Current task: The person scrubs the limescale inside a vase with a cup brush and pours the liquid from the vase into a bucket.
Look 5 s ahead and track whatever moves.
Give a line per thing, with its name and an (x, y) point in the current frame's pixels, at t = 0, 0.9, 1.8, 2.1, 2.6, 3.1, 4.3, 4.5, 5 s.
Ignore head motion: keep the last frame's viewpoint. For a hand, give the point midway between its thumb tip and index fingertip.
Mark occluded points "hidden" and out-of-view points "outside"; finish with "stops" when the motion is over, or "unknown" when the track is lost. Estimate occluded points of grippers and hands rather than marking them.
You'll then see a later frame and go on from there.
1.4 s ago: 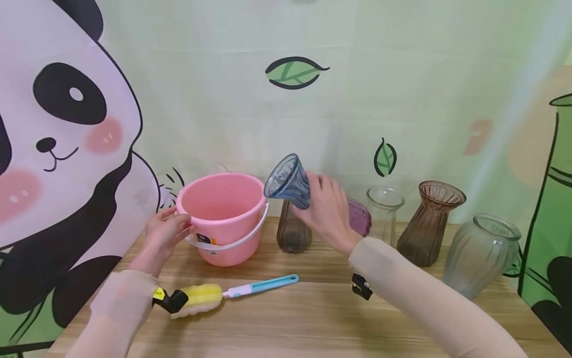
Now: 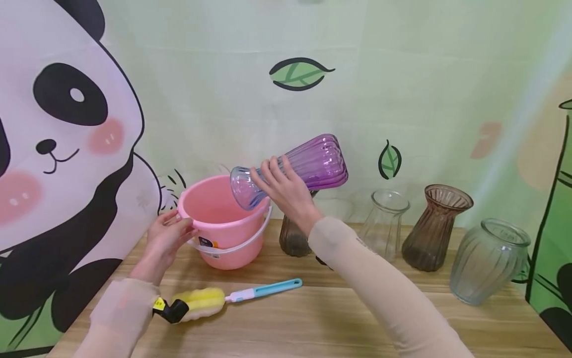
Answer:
blue and purple glass vase: (291, 172) (305, 199) (333, 249) (338, 249) (342, 238) (344, 226) (343, 216) stops
left hand: (189, 212) (234, 215) (321, 245) (325, 244) (327, 237) (325, 239) (304, 266) stops
right hand: (267, 178) (280, 191) (324, 227) (330, 227) (339, 223) (343, 217) (381, 218) (388, 213) (380, 208)

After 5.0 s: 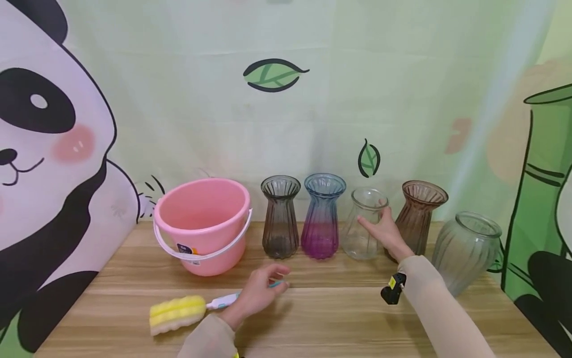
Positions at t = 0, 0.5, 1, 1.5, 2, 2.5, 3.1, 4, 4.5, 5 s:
clear glass vase: (365, 224) (366, 229) (359, 251) (326, 279) (304, 292) stops
yellow sponge cup brush with blue handle: (216, 303) (216, 303) (216, 303) (216, 303) (216, 303) (216, 303) (217, 302) (218, 290) (232, 265) (224, 243)
left hand: (286, 270) (300, 268) (320, 261) (317, 265) (298, 279) (294, 280) (268, 281) (271, 262) (257, 213) (185, 201)
right hand: (361, 207) (359, 211) (352, 230) (318, 256) (300, 268) (298, 268) (299, 273) (301, 282) stops

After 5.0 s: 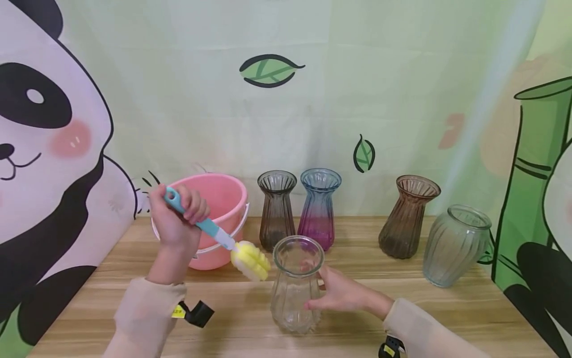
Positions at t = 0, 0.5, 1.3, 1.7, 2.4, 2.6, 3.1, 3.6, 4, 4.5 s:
yellow sponge cup brush with blue handle: (222, 237) (203, 216) (255, 224) (293, 253) (296, 266) (296, 266) (296, 233) (299, 258) (299, 268) (297, 269)
left hand: (183, 195) (130, 199) (208, 171) (282, 192) (291, 211) (291, 211) (295, 174) (296, 203) (297, 217) (295, 216)

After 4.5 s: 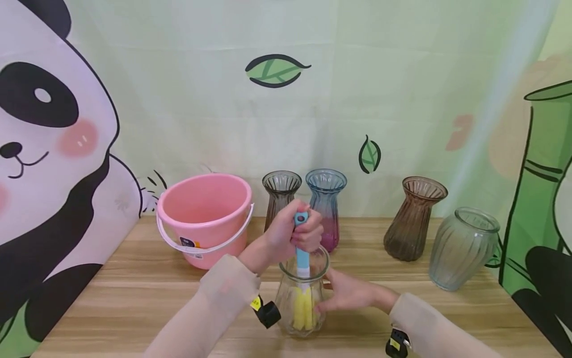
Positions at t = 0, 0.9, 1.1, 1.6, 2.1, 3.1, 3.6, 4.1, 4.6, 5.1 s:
yellow sponge cup brush with blue handle: (303, 271) (299, 245) (304, 263) (303, 269) (304, 263) (306, 248) (306, 259) (306, 270) (304, 239) (307, 243)
left hand: (300, 217) (290, 184) (295, 205) (296, 218) (301, 207) (301, 190) unknown

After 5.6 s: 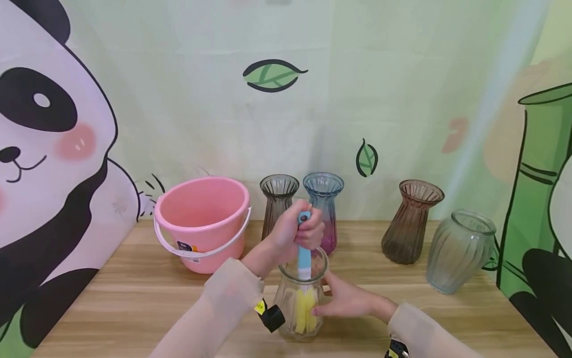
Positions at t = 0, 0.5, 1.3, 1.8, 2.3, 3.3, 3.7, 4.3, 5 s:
yellow sponge cup brush with blue handle: (305, 273) (305, 273) (301, 233) (304, 260) (305, 274) (300, 249) (283, 232) (260, 228) (181, 235)
left hand: (302, 215) (302, 217) (296, 171) (299, 203) (302, 217) (293, 191) (257, 177) (208, 180) (103, 210)

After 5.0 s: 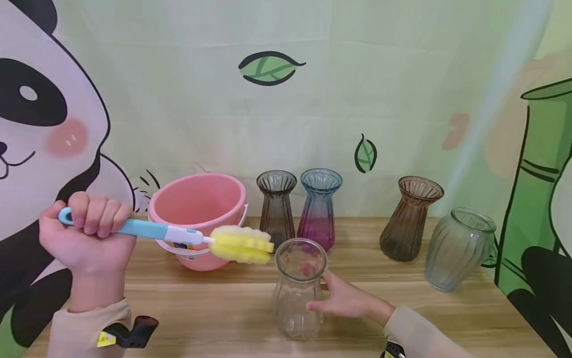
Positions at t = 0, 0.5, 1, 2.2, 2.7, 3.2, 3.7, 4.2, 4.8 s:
clear glass vase: (299, 289) (298, 289) (299, 289) (296, 287) (296, 287) (288, 268) (281, 213) (265, 184) (257, 174)
yellow sponge cup brush with blue handle: (174, 234) (187, 263) (199, 275) (206, 296) stops
left hand: (91, 209) (202, 203) (261, 237) (270, 266) (188, 228) (158, 213) stops
right hand: (298, 275) (298, 275) (298, 273) (289, 266) (289, 264) (277, 246) (259, 204) (236, 178) (231, 184)

